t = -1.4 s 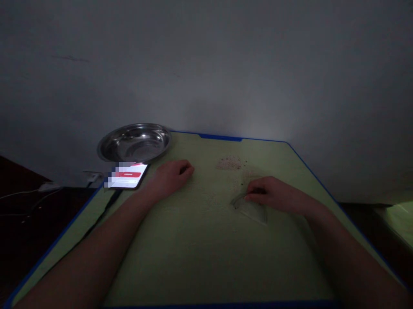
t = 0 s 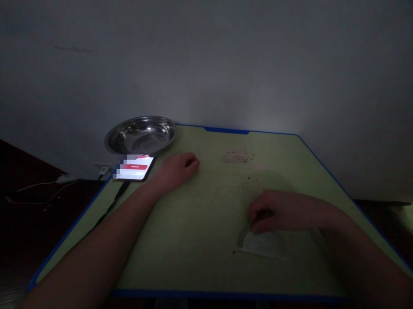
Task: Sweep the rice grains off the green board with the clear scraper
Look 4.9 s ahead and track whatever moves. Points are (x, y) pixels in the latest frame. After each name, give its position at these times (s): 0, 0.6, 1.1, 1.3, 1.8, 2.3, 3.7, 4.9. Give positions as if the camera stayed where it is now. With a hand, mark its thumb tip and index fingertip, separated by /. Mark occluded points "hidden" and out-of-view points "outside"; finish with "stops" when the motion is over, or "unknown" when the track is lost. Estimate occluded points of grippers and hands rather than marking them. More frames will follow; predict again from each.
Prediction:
clear semicircular plastic scraper: (261, 242) (243, 249) (199, 230) (203, 257) (242, 257) (237, 275) (263, 186) (258, 173)
small dark grain: (234, 251) (234, 251) (234, 251) (206, 270) (214, 291) hidden hidden hidden
right hand: (256, 232)/(258, 232) (237, 237)/(244, 241) (195, 223)/(201, 223) (199, 244)/(203, 245) (235, 240)/(237, 246) (233, 262)/(238, 268) (264, 178)/(265, 183) (255, 166)/(257, 172)

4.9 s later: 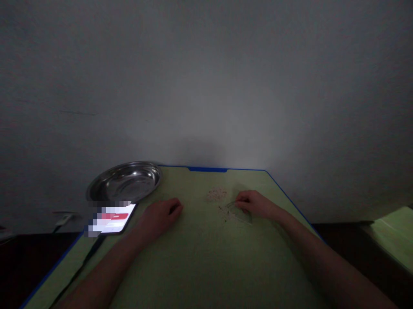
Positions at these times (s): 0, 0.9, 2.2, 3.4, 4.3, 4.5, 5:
clear semicircular plastic scraper: (239, 211) (248, 222) (254, 265) (245, 298) (250, 259) (245, 260) (242, 291)
right hand: (236, 204)/(239, 210) (244, 212)/(247, 220) (248, 252)/(252, 261) (239, 284)/(244, 298) (246, 244)/(249, 253) (242, 245)/(245, 253) (240, 274)/(243, 286)

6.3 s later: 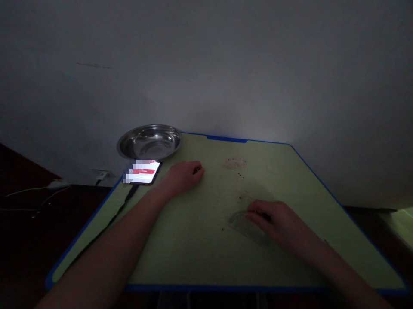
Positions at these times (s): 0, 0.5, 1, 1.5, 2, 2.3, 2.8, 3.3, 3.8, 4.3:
clear semicircular plastic scraper: (248, 227) (233, 228) (241, 222) (213, 246) (239, 251) (249, 221) (254, 205) (248, 207) (252, 215) (248, 221)
small dark grain: (222, 229) (214, 236) (213, 236) (214, 259) hidden hidden hidden hidden hidden hidden
small dark grain: (240, 197) (240, 197) (240, 197) (240, 197) (240, 197) (240, 197) (234, 202) (225, 218) stops
right hand: (247, 215)/(248, 223) (232, 216)/(233, 220) (239, 210)/(241, 218) (208, 235)/(212, 238) (236, 239)/(239, 248) (250, 209)/(251, 219) (254, 194)/(256, 201) (248, 197)/(249, 204) (250, 204)/(251, 211) (246, 210)/(249, 218)

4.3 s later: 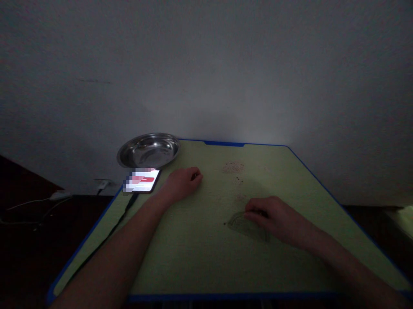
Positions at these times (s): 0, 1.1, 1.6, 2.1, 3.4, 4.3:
clear semicircular plastic scraper: (248, 227) (237, 275) (224, 267) (248, 201) (258, 206) (271, 217)
small dark grain: (225, 224) (225, 292) hidden hidden hidden hidden
right hand: (246, 215)/(249, 224) (230, 260)/(234, 268) (222, 257)/(226, 263) (250, 191)/(251, 197) (254, 197)/(258, 204) (265, 203)/(274, 214)

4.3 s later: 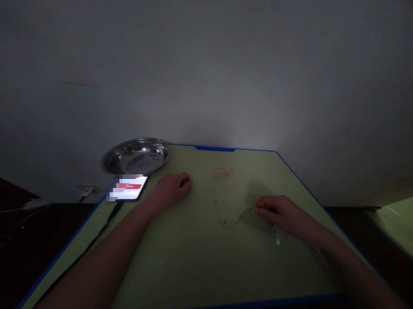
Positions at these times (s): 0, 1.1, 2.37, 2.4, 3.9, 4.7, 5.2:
clear semicircular plastic scraper: (260, 223) (258, 254) (245, 224) (244, 224) (241, 251) (234, 249) (222, 289)
right hand: (255, 209)/(262, 220) (250, 235)/(255, 247) (243, 211)/(245, 219) (241, 211)/(244, 219) (238, 236)/(241, 246) (230, 234)/(234, 243) (216, 275)/(223, 282)

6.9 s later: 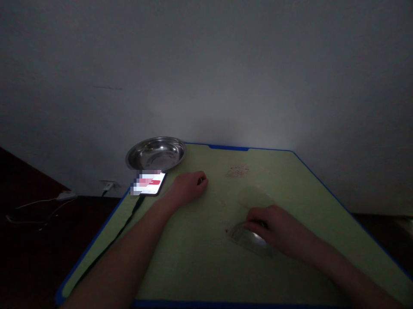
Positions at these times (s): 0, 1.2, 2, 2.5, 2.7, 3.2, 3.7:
clear semicircular plastic scraper: (251, 239) (248, 245) (244, 243) (233, 244) (208, 245) (179, 276) (222, 290)
small dark grain: (226, 231) (220, 253) (220, 253) (220, 253) (220, 253) hidden hidden
right hand: (247, 225)/(253, 235) (241, 231)/(247, 240) (241, 229)/(245, 239) (231, 232)/(235, 240) (207, 237)/(213, 241) (184, 254)/(183, 261) (218, 271)/(216, 282)

